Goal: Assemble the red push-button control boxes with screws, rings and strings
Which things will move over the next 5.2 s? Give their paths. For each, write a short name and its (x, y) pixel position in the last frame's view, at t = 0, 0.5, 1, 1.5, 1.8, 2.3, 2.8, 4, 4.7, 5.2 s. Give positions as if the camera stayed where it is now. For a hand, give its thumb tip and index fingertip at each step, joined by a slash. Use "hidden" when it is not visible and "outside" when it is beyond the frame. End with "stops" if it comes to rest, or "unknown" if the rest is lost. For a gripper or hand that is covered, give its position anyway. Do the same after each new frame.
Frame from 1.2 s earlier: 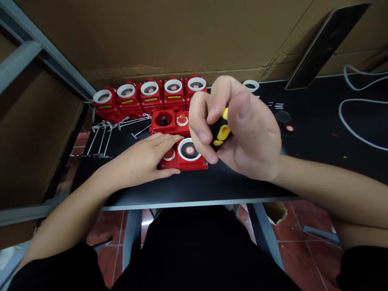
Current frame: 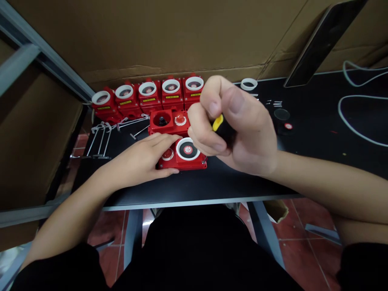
black and yellow screwdriver: (222, 129) (221, 122) (216, 126) (220, 133) (254, 114) (219, 151) (215, 153) (336, 54) (295, 87) (314, 69)
left hand: (178, 169)/(184, 143) (177, 168)/(183, 144) (177, 169)/(181, 145) (178, 168)/(180, 153) (178, 169)/(182, 143) (178, 168)/(179, 141) (177, 167)/(177, 139) stops
right hand: (194, 78)/(222, 119) (209, 74)/(203, 126) (195, 88)/(203, 124) (184, 101)/(211, 128) unknown

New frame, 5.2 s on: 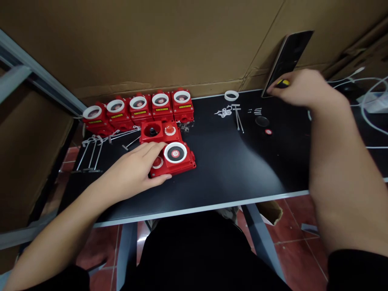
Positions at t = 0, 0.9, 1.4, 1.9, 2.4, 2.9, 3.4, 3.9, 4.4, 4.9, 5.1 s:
black and yellow screwdriver: (283, 83) (238, 97) (224, 112) (223, 115) (223, 113) (212, 116) (202, 118) (195, 113) (200, 116) (206, 120) (199, 124)
red control box with white ring and black disc: (172, 159) (172, 159) (172, 159) (172, 159) (172, 159) (172, 159) (172, 159) (178, 167) stops
left hand: (169, 174)/(168, 147) (173, 179)/(175, 150) stops
right hand: (265, 91)/(268, 92) (248, 64)/(234, 88) (229, 97)/(217, 107) (232, 99)/(214, 112) (229, 94)/(212, 110) (214, 94)/(203, 112) (214, 54)/(195, 107) (205, 52)/(182, 106) (214, 52)/(195, 122) (216, 46)/(201, 125) (200, 47)/(200, 130)

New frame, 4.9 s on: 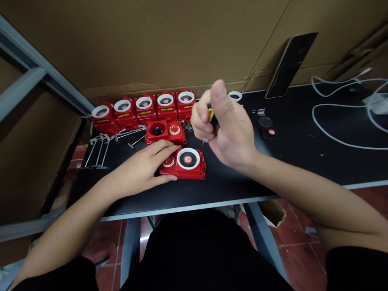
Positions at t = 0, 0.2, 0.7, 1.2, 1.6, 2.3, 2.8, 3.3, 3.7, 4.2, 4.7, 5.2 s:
black and yellow screwdriver: (212, 117) (205, 122) (197, 116) (204, 113) (202, 116) (206, 119) (205, 118) (216, 125) (208, 121) (208, 118) (206, 118) (216, 131)
right hand: (224, 49)/(206, 123) (209, 50)/(205, 127) (197, 50)/(193, 115) (214, 62)/(199, 108) (221, 71)/(190, 104) (218, 84)/(200, 112) (220, 76)/(202, 113) (217, 56)/(202, 127) (196, 100)/(204, 118) (193, 87)/(192, 117) (194, 88)/(199, 122) (216, 96)/(198, 122)

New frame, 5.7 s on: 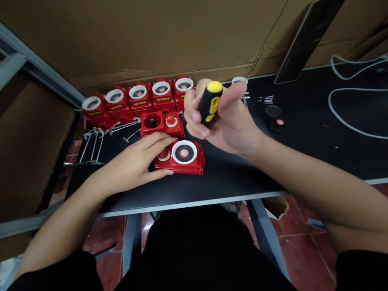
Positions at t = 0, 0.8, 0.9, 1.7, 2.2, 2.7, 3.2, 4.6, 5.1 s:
black and yellow screwdriver: (209, 107) (205, 102) (206, 99) (208, 100) (214, 100) (216, 101) (208, 98) (222, 100) (219, 102)
right hand: (240, 78)/(197, 110) (217, 57)/(193, 110) (225, 45)/(189, 111) (222, 39)/(193, 110) (199, 48)/(201, 108) (256, 5)/(197, 106) (222, 40)/(194, 109) unknown

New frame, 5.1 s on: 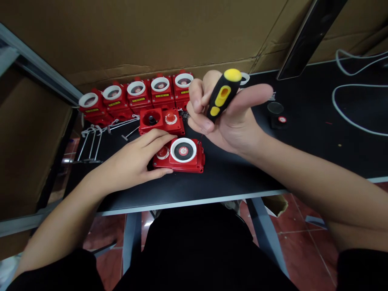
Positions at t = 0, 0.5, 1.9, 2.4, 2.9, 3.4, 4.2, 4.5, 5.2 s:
black and yellow screwdriver: (221, 97) (221, 93) (229, 89) (229, 94) (221, 92) (245, 84) (202, 134) (203, 132) (296, 58)
left hand: (176, 170)/(178, 139) (176, 171)/(178, 140) (174, 169)/(177, 142) (175, 169)/(176, 142) (175, 168)/(176, 142) (174, 170)/(174, 143) (173, 169)/(168, 149) (175, 171)/(171, 149) (177, 173)/(173, 149)

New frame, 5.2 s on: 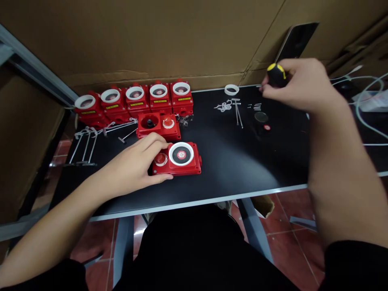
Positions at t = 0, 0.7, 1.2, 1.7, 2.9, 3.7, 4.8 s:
black and yellow screwdriver: (277, 76) (271, 90) (271, 93) (280, 84) (237, 110) (219, 78) (230, 113)
red control box with white ring and black disc: (176, 159) (176, 159) (176, 159) (176, 159) (188, 179) (168, 163) (173, 153)
left hand: (174, 175)/(170, 153) (173, 176)/(168, 152) (173, 176)/(168, 152) (172, 177)/(169, 150) (164, 186)/(186, 181) (168, 175)/(171, 144) (174, 168)/(170, 139)
right hand: (256, 89)/(262, 89) (259, 93)/(258, 99) (255, 102)/(259, 101) (260, 92)/(268, 90) (231, 120)/(230, 118) (201, 99)/(204, 90) (212, 129)/(207, 120)

